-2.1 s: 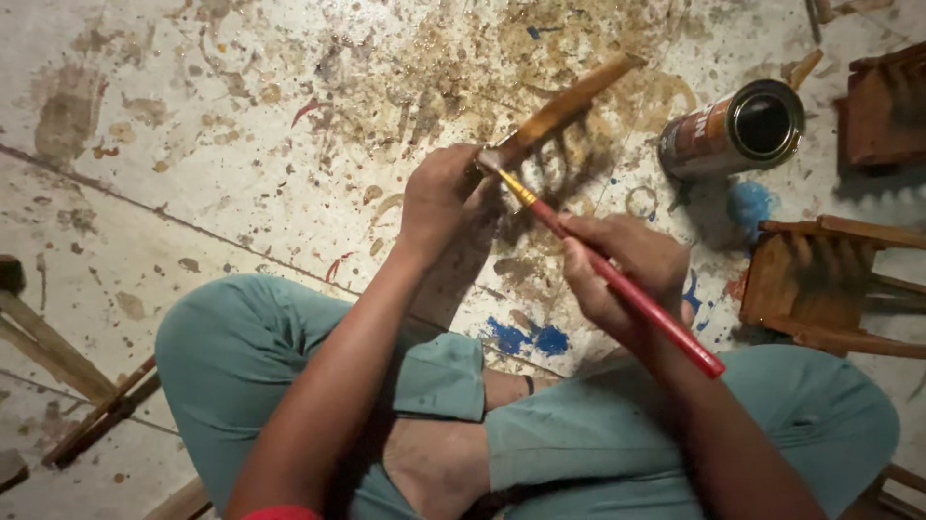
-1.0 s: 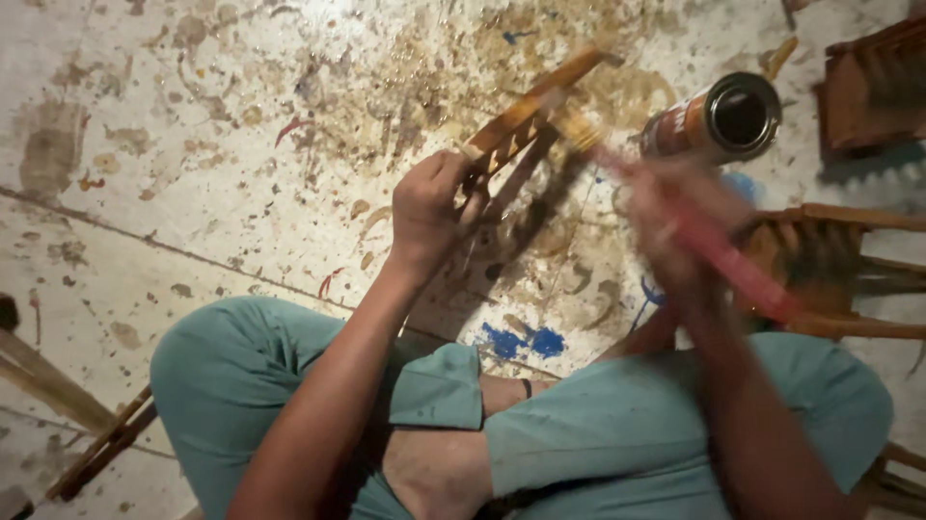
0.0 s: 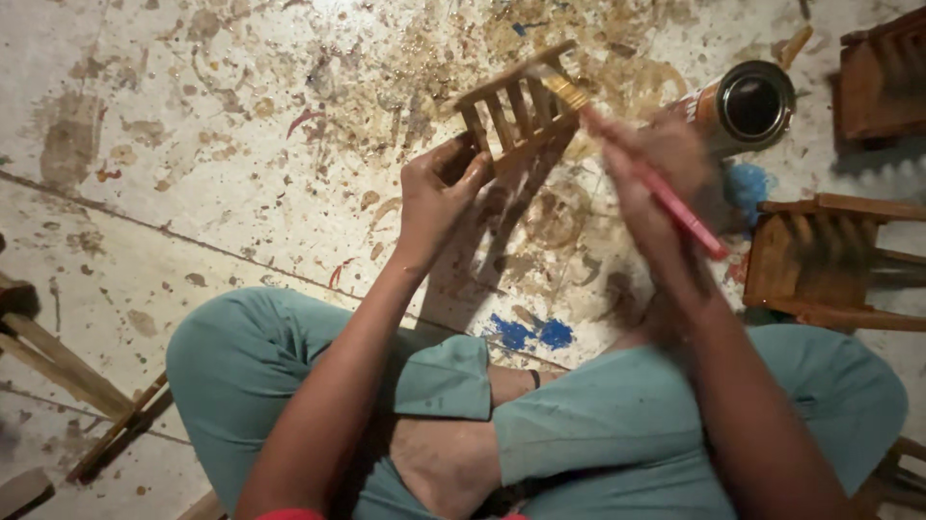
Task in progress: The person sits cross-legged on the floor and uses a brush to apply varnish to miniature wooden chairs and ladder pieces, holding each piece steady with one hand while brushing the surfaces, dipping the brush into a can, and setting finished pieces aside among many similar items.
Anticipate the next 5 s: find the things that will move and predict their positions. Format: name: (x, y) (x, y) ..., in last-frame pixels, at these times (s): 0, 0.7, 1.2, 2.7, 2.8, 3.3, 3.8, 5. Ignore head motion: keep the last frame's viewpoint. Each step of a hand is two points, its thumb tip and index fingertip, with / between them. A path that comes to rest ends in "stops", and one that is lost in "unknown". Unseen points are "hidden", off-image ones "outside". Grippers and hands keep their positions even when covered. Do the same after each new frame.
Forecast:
small wooden ladder piece: (521, 116) (524, 126) (525, 128) (495, 120) (472, 106) (474, 152) (518, 173) (505, 154)
red-handled paintbrush: (632, 162) (688, 141) (698, 146) (699, 156) (693, 163) (820, 120) (800, 125) (826, 227)
left hand: (489, 160)/(481, 153) (480, 164)/(472, 163) (479, 164)/(470, 168) (468, 141)/(446, 99) (466, 137)/(436, 87) (474, 161)/(475, 133) (491, 192)/(502, 133) (459, 151)/(452, 105)
right hand: (602, 156)/(601, 132) (651, 139)/(642, 121) (653, 143)/(639, 135) (657, 153)/(648, 136) (669, 162)/(658, 139) (810, 113)/(804, 103) (784, 100)/(803, 81) (818, 226)/(836, 205)

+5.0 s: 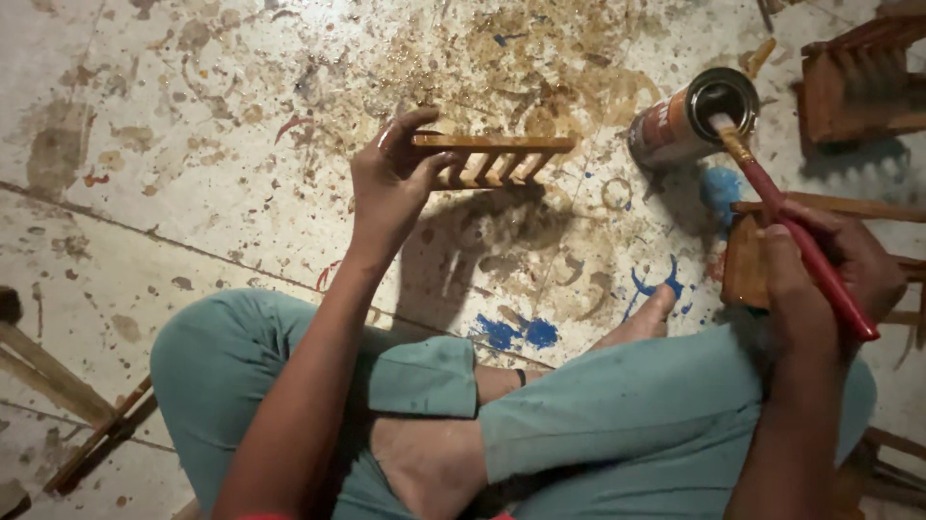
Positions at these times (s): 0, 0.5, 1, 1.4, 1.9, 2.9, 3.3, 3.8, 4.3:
small wooden ladder piece: (489, 160) (497, 161) (521, 164) (522, 166) (521, 162) (527, 152) (521, 159) (511, 151) (508, 147)
red-handled paintbrush: (793, 227) (718, 209) (766, 210) (728, 212) (714, 218) (614, 237) (736, 200) (599, 224) (606, 230)
left hand: (445, 158)/(437, 113) (442, 170)/(451, 106) (459, 174)/(454, 98) (462, 177)/(438, 95) (458, 179)/(435, 96) (459, 191)/(433, 111) (459, 186)/(429, 106) (448, 178)/(422, 102) (445, 180)/(432, 107)
right hand: (785, 226)/(801, 206) (745, 200)/(744, 207) (759, 191)/(755, 201) (719, 192)/(718, 201) (708, 199)/(703, 209) (606, 215)/(604, 223) (736, 193)/(734, 200) (592, 225)/(595, 213) (599, 224)/(594, 213)

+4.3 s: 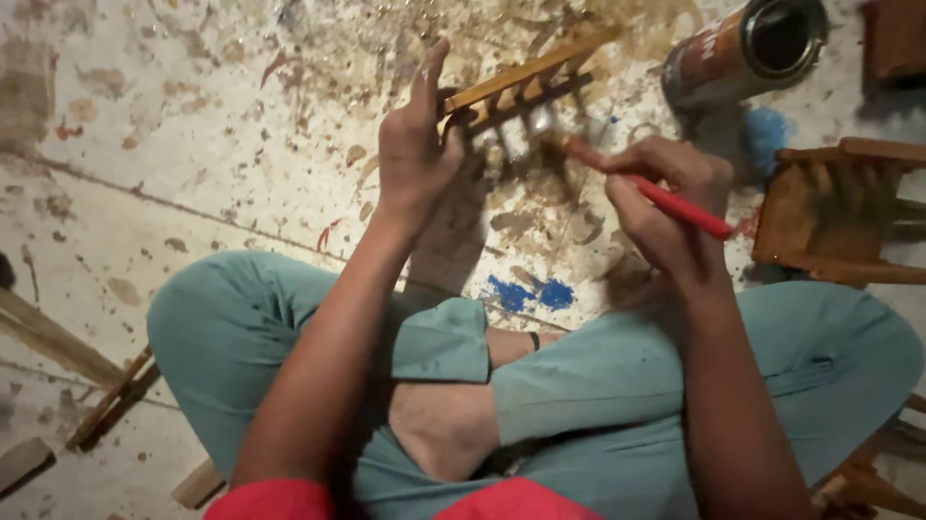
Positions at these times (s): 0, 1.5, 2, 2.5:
small wooden ladder piece: (524, 84) (516, 69) (526, 61) (523, 67)
red-handled paintbrush: (632, 179) (659, 131) (591, 177) (587, 172)
left hand: (453, 124)/(437, 36) (455, 115)/(448, 70) (459, 113)/(447, 79) (462, 107)/(455, 73)
right hand: (625, 173)/(621, 160) (654, 126)/(654, 117) (595, 173)/(595, 161) (580, 173)/(583, 161)

